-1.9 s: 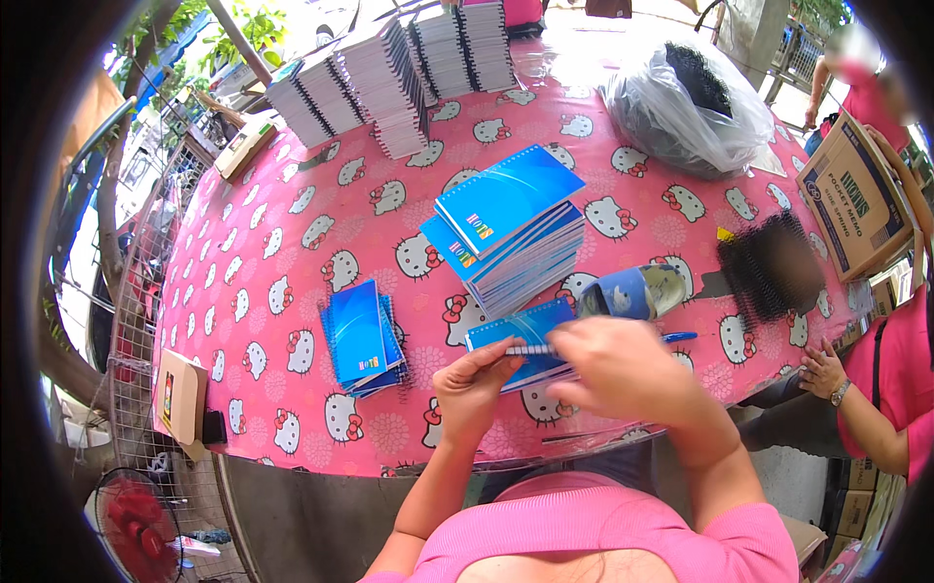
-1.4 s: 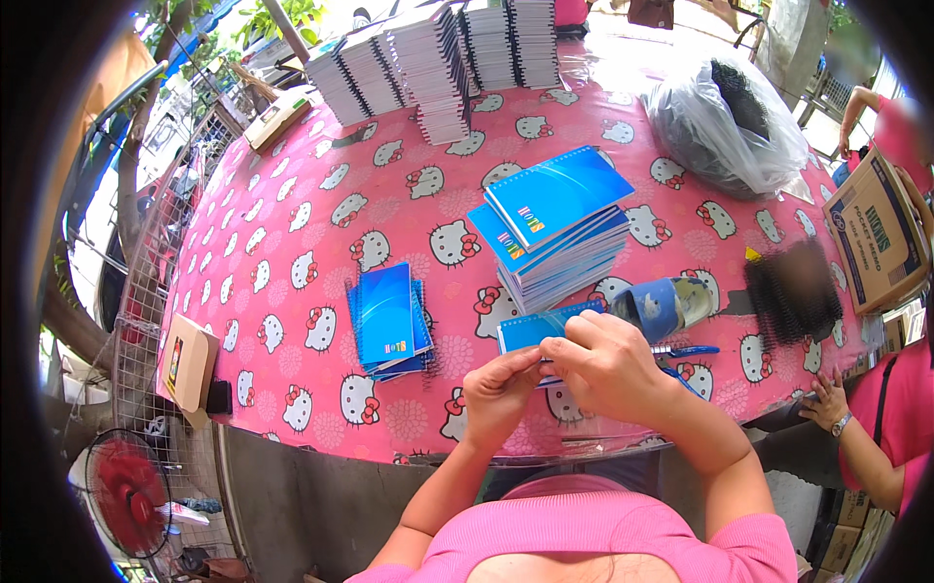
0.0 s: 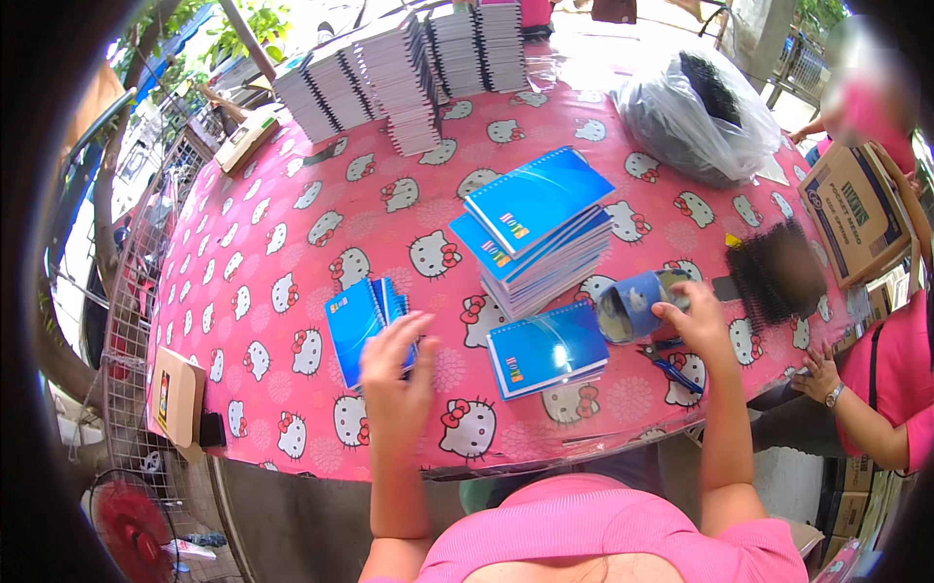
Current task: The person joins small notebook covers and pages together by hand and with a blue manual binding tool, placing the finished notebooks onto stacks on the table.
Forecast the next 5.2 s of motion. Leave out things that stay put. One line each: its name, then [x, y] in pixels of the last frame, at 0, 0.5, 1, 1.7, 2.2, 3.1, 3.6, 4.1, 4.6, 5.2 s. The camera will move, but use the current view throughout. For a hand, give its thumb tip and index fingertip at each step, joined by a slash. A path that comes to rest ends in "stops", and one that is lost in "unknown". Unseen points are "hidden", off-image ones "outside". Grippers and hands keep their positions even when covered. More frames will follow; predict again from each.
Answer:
small blue notebook: [547, 347] [546, 349] [565, 345] [564, 350] [589, 344] [563, 353] [563, 350] [556, 353] [551, 365] [545, 370]
blue slide sandal (binding tool): [642, 305] [644, 262] stops
black spiral binding coil: hidden hidden hidden [718, 279] [597, 349] [572, 355] [575, 347] [571, 353] [572, 367] [624, 372]
left hand: [424, 343]/[416, 320] [480, 364]/[459, 341] [521, 381]/[487, 322] [549, 359]/[545, 345] [555, 349]/[545, 339] [555, 362]/[548, 346] [553, 355]/[562, 338] [548, 361]/[546, 332] [548, 374]/[546, 346] [550, 378]/[550, 349]
right hand: [655, 301]/[666, 298] [572, 327]/[588, 316] [561, 357]/[579, 338] [720, 276]/[731, 269] [602, 344]/[598, 323] [579, 362]/[583, 345] [575, 356]/[583, 327] [564, 361]/[579, 345] [586, 344]/[600, 332] [787, 172]/[830, 148]

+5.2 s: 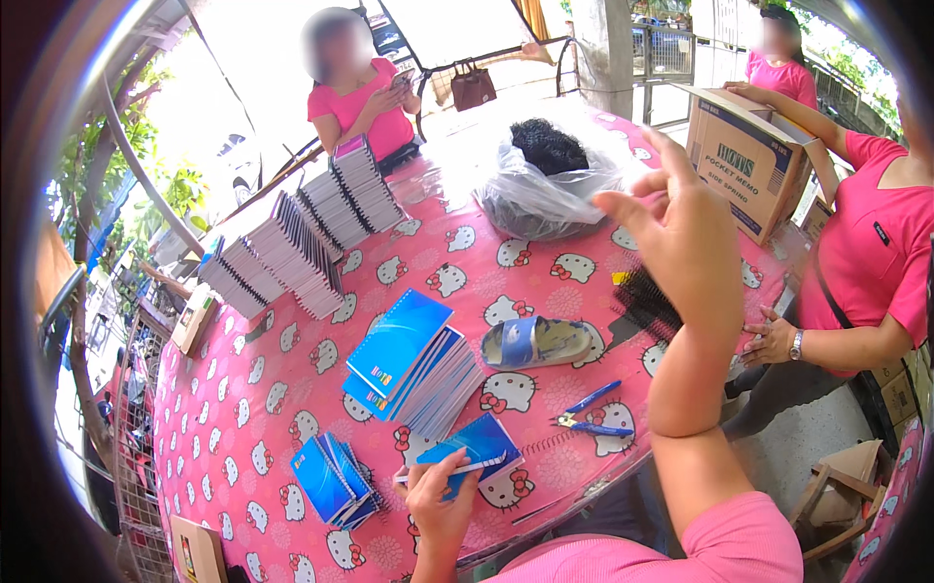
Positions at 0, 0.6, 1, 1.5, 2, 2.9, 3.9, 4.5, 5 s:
small blue notebook: [455, 469] [474, 455] [488, 441] [489, 443] [459, 446] [470, 459] [319, 475] stops
small blue notebook: [480, 442] [480, 442] [480, 442] [480, 442] [480, 442] [480, 442] [484, 438] [464, 457] [467, 452]
blue slide sandal (binding tool): [536, 343] [628, 337] [537, 375] [507, 403] [534, 343] stops
blue-handled cutting pliers: [591, 415] [591, 415] [591, 415] [591, 415] [591, 415] [528, 493] [589, 406] stops
black spiral binding coil: [540, 446] [533, 442] [522, 430] [528, 435] [471, 444] [495, 453] hidden hidden hidden
left hand: [478, 471]/[463, 451] [503, 453]/[471, 424] [484, 449]/[461, 428] [464, 454]/[445, 435] [474, 484]/[458, 481] [488, 492]/[482, 486] [310, 516]/[288, 511] [467, 475]/[451, 454] [473, 465]/[463, 456]
right hand: [582, 220]/[630, 158] [570, 373]/[558, 348] [541, 401]/[524, 379] [515, 399]/[494, 373] [572, 402]/[571, 351] [535, 502]/[533, 492] [501, 426]/[511, 399] [480, 475]/[478, 456] [636, 327]/[648, 317]

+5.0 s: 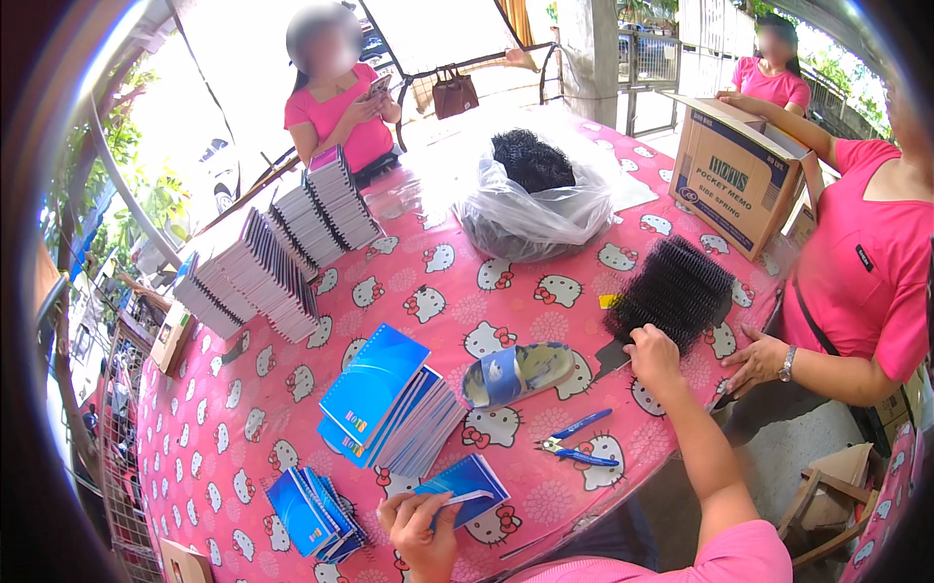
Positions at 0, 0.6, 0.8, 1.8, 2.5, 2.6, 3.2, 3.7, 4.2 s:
blue slide sandal (binding tool): [517, 375] [517, 375] [517, 375] [517, 375] [517, 375] [517, 375] [517, 375] [511, 375] [524, 407]
black spiral binding coil: [610, 372] [500, 458] [478, 488] [476, 496] [473, 496] [474, 497] [468, 501] [523, 479] [532, 484]
left hand: [457, 504]/[445, 496] [460, 503]/[447, 496] [459, 501]/[447, 494] [464, 505]/[452, 499] [463, 508]/[453, 497] [465, 507]/[454, 497] [463, 509]/[453, 497] [465, 510]/[446, 498] [478, 506]/[461, 499]
right hand: [622, 351]/[634, 340] [514, 466]/[494, 441] [474, 486]/[467, 471] [480, 500]/[476, 486] [473, 500]/[478, 484] [471, 503]/[476, 487] [471, 501]/[475, 493] [525, 405]/[520, 359] [560, 406]/[552, 382]

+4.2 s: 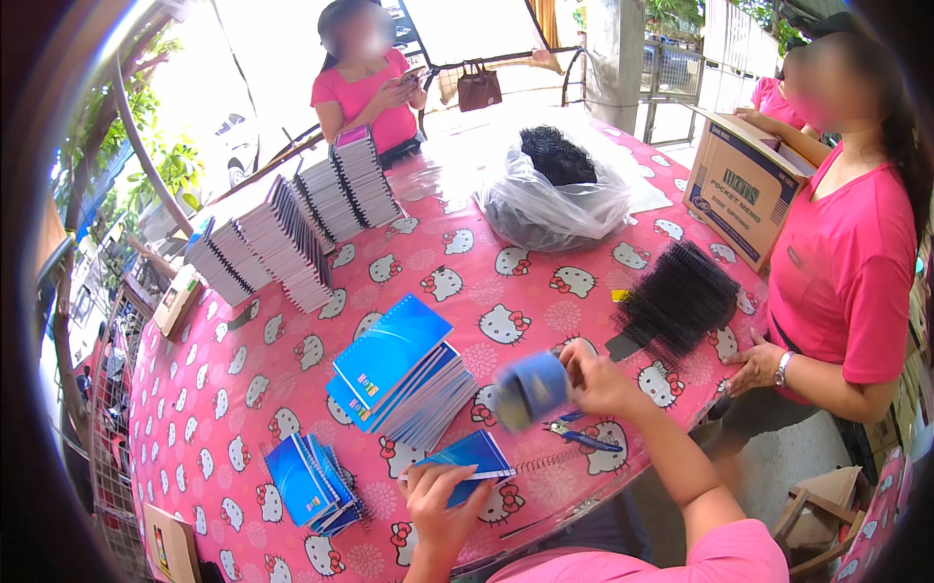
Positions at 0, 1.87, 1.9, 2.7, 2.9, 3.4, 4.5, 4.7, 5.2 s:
black spiral binding coil: [543, 462] [550, 457] [548, 455] [502, 464] [489, 463] [505, 455] [504, 459] stops
left hand: [487, 481]/[473, 471] [490, 478]/[471, 464] [489, 478]/[470, 463] [480, 478]/[469, 462] [480, 475]/[466, 461] [500, 466]/[485, 456] [487, 474]/[476, 456] stops
right hand: [573, 390]/[568, 365] [556, 396]/[547, 366] [560, 390]/[552, 361] [500, 473]/[502, 457] [498, 470]/[495, 453] [522, 461]/[515, 443] [517, 465]/[518, 447] [516, 466]/[516, 448] [507, 468]/[507, 452]

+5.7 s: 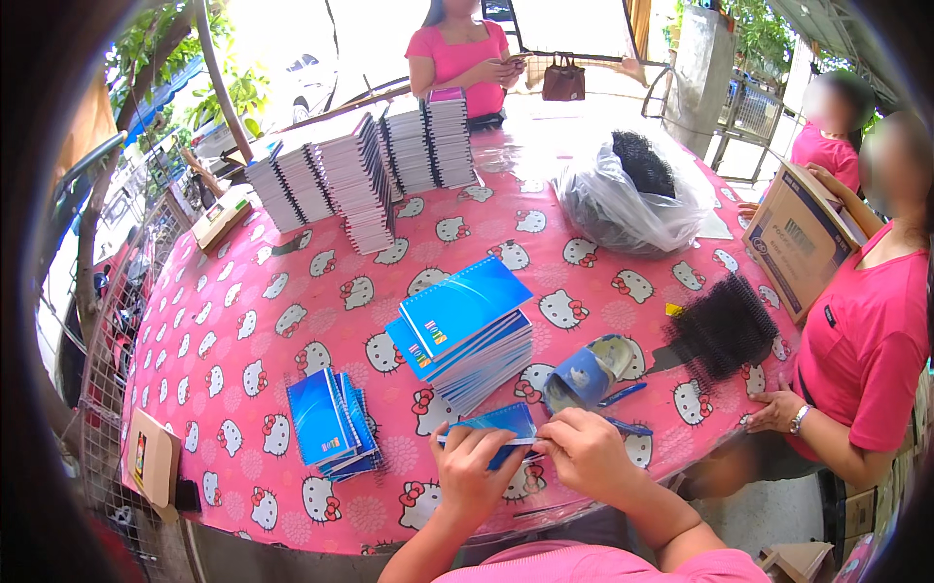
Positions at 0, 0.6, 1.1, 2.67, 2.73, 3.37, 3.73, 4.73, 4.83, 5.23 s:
small blue notebook: [496, 443] [502, 445] [506, 442] [487, 443] [487, 442] [494, 443] [484, 449] [396, 531] [394, 536] [387, 535]
black spiral binding coil: [528, 440] [527, 444] [518, 441] [486, 440] [486, 438] [494, 442] [486, 446] [389, 520] stops
left hand: [521, 449]/[511, 434] [525, 453]/[510, 429] [523, 451]/[511, 418] [480, 448]/[465, 427] [480, 448]/[463, 427] [481, 453]/[477, 434] [481, 454]/[478, 434] [393, 529]/[384, 511] [389, 534]/[381, 516] [387, 531]/[379, 519]
right hand: [540, 444]/[543, 432] [547, 463]/[554, 442] [527, 468]/[540, 441] [493, 439]/[500, 428] [494, 442]/[501, 432] [498, 471]/[514, 443] [485, 461]/[493, 429] [390, 544]/[366, 506] [386, 545]/[373, 512] [369, 532]/[361, 518]

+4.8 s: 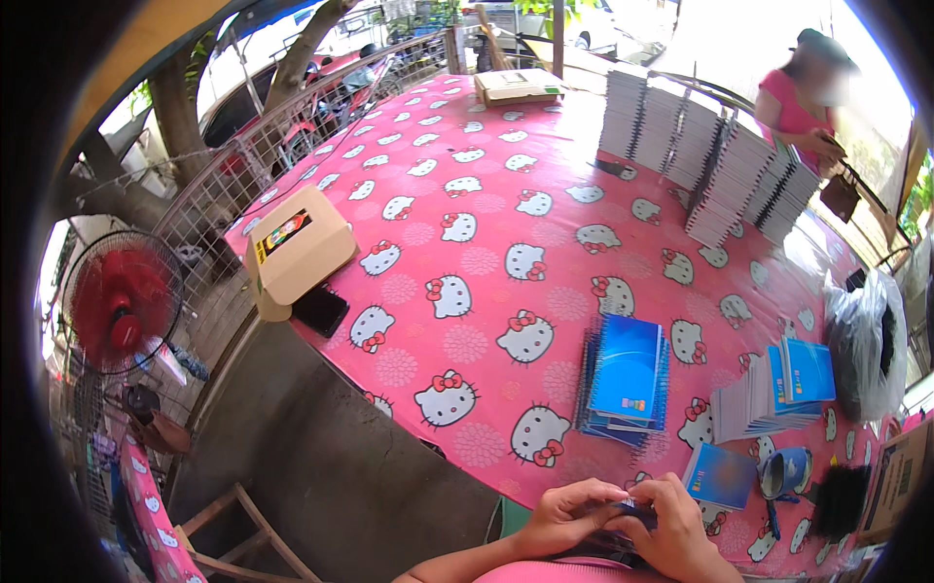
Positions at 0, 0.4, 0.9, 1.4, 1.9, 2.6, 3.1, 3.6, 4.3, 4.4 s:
small blue notebook: [628, 519] [626, 516] [636, 504] [641, 347] [629, 353] stops
black spiral binding coil: [633, 506] [634, 503] [637, 495] [606, 341] [604, 350] stops
left hand: [611, 512]/[624, 493] [608, 508]/[620, 495] [623, 504]/[622, 482] [571, 387]/[542, 346] [612, 423]/[596, 385] [625, 435]/[618, 401] [639, 449]/[635, 421] [639, 497]/[643, 461] [561, 548]/[557, 539] [557, 545]/[552, 535]
right hand: [614, 525]/[628, 488] [619, 507]/[633, 493] [637, 503]/[648, 478] [652, 363]/[679, 333] [736, 487]/[751, 479] [722, 487]/[732, 477] [726, 487]/[736, 476] [734, 545]/[741, 532] outside outside

